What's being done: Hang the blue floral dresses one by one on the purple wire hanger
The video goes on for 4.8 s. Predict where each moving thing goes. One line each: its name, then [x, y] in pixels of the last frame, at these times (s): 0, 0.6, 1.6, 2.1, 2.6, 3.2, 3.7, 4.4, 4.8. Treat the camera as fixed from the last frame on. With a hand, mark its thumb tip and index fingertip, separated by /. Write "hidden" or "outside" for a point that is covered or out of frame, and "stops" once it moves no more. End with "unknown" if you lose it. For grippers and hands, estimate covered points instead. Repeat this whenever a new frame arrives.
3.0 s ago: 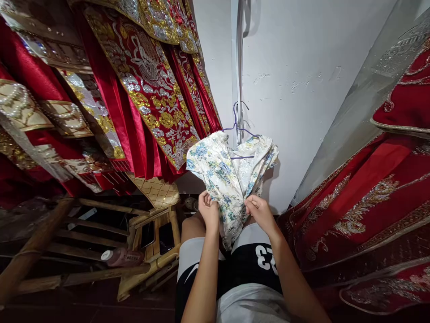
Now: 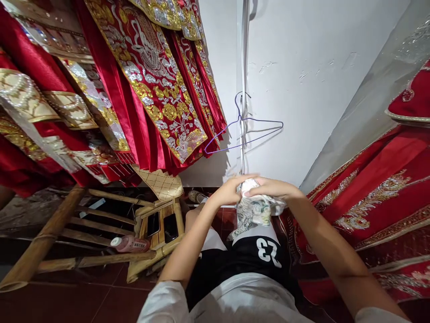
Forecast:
blue floral dress: [254, 210] [231, 187] [241, 178] [240, 176] [238, 174] [208, 207] [231, 165] [239, 169] [237, 170]
purple wire hanger: [243, 131] [243, 131] [243, 131] [243, 131] [243, 131] [189, 153] [257, 117] [244, 127] [244, 127]
left hand: [243, 195]/[256, 184] [205, 166]/[204, 170] [217, 140]/[220, 138] unknown
right hand: [247, 195]/[245, 193] [255, 152]/[250, 145] [276, 152]/[278, 130] unknown

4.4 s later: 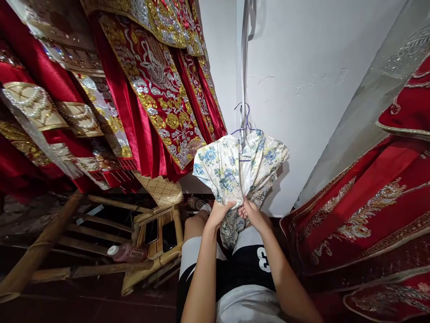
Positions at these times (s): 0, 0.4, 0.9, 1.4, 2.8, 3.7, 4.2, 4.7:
blue floral dress: [239, 175] [237, 176] [229, 183] [245, 170] [237, 175] [236, 221] [241, 189] [244, 191]
left hand: [237, 200]/[231, 189] [235, 200]/[230, 189] [197, 196]/[193, 195] [241, 213]/[242, 217] [191, 169]/[191, 176] [231, 190]/[237, 188] [213, 201]/[208, 209] [209, 173]/[209, 176]
right hand: [241, 197]/[239, 209] [240, 206]/[241, 208] [247, 204]/[251, 209] [244, 196]/[249, 201] [247, 189]/[249, 198] [230, 206]/[234, 206] [253, 149]/[252, 143] [266, 159]/[274, 161]

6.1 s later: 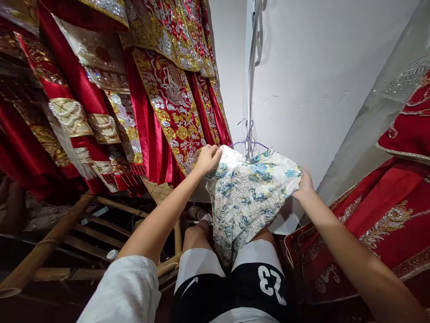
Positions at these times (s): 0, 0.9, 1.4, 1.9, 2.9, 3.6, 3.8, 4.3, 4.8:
blue floral dress: [247, 193] [256, 215] [198, 221] [232, 183] [235, 192] [243, 188] [244, 184] [245, 194] [239, 192]
purple wire hanger: [250, 146] [232, 148] [233, 151] [235, 156] stops
left hand: [221, 151]/[219, 156] [240, 148]/[241, 157] unknown
right hand: [293, 156]/[281, 157] [270, 217]/[253, 174] [255, 179]/[254, 189] [284, 136]/[279, 146] [245, 209]/[250, 221] [252, 176]/[254, 185] [251, 152]/[250, 159] [248, 166]/[248, 173] [244, 210]/[245, 221]

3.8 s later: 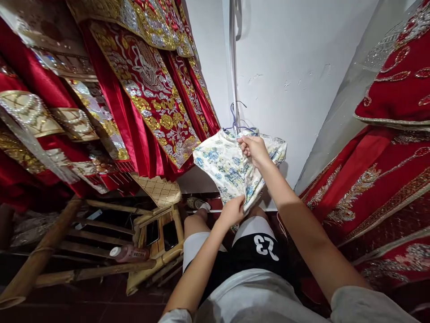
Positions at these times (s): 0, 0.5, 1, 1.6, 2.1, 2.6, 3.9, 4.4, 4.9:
blue floral dress: [236, 169] [238, 177] [233, 177] [244, 199] [245, 221] [228, 195] [242, 171] [237, 176] [233, 181]
left hand: [240, 207]/[245, 205] [233, 138]/[235, 141] [190, 174]/[192, 178] [251, 201]/[253, 204] [236, 221]/[231, 222] [203, 181]/[198, 186] unknown
right hand: [240, 136]/[239, 143] [239, 150]/[239, 157] [239, 193]/[241, 202] [244, 177]/[238, 191] [240, 204]/[240, 206] [249, 159]/[244, 155] [278, 134]/[275, 141] unknown

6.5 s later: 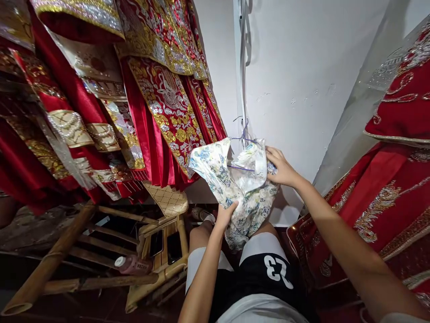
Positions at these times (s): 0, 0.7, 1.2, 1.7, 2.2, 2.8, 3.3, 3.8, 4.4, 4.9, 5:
blue floral dress: [239, 187] [243, 185] [241, 185] [249, 179] [248, 180] [247, 183] [248, 193] [245, 227] [241, 212] [240, 203] [242, 203]
left hand: [238, 201]/[230, 191] [247, 219]/[239, 207] [236, 217]/[216, 206] [247, 221]/[250, 224] [257, 222]/[258, 224] [221, 142]/[223, 145] [221, 199]/[220, 202] [252, 202]/[256, 204] [228, 224]/[217, 226] [207, 199]/[212, 199] [207, 194]/[211, 195]
right hand: [257, 173]/[255, 154] [249, 207]/[257, 216] [251, 211]/[260, 221] [251, 205]/[255, 215] [249, 150]/[252, 157] [253, 173]/[257, 181] [261, 206]/[267, 218] [254, 187]/[238, 205] [252, 171]/[249, 163] [265, 167]/[260, 166] [267, 168]/[263, 167]

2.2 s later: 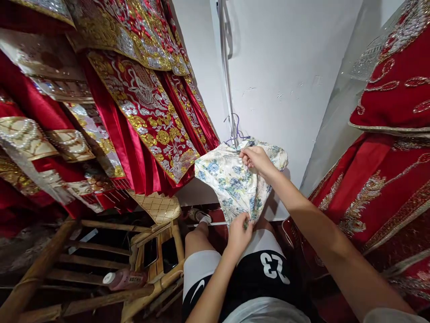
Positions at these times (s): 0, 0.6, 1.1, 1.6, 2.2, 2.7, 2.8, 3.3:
blue floral dress: [240, 179] [238, 183] [240, 192] [238, 229] [235, 212] [233, 203] [236, 202] [239, 199]
left hand: [252, 220]/[252, 222] [207, 142]/[210, 145] [214, 200]/[213, 203] [243, 202]/[248, 204] [223, 226]/[211, 228] [200, 201]/[204, 201] [199, 197]/[204, 196] [207, 180]/[208, 179]
right hand: [238, 148]/[242, 155] [244, 172]/[249, 179] [254, 204]/[261, 216] [246, 187]/[231, 206] [243, 169]/[240, 161] [256, 164]/[252, 163] [259, 164]/[254, 164] [265, 171]/[258, 168]

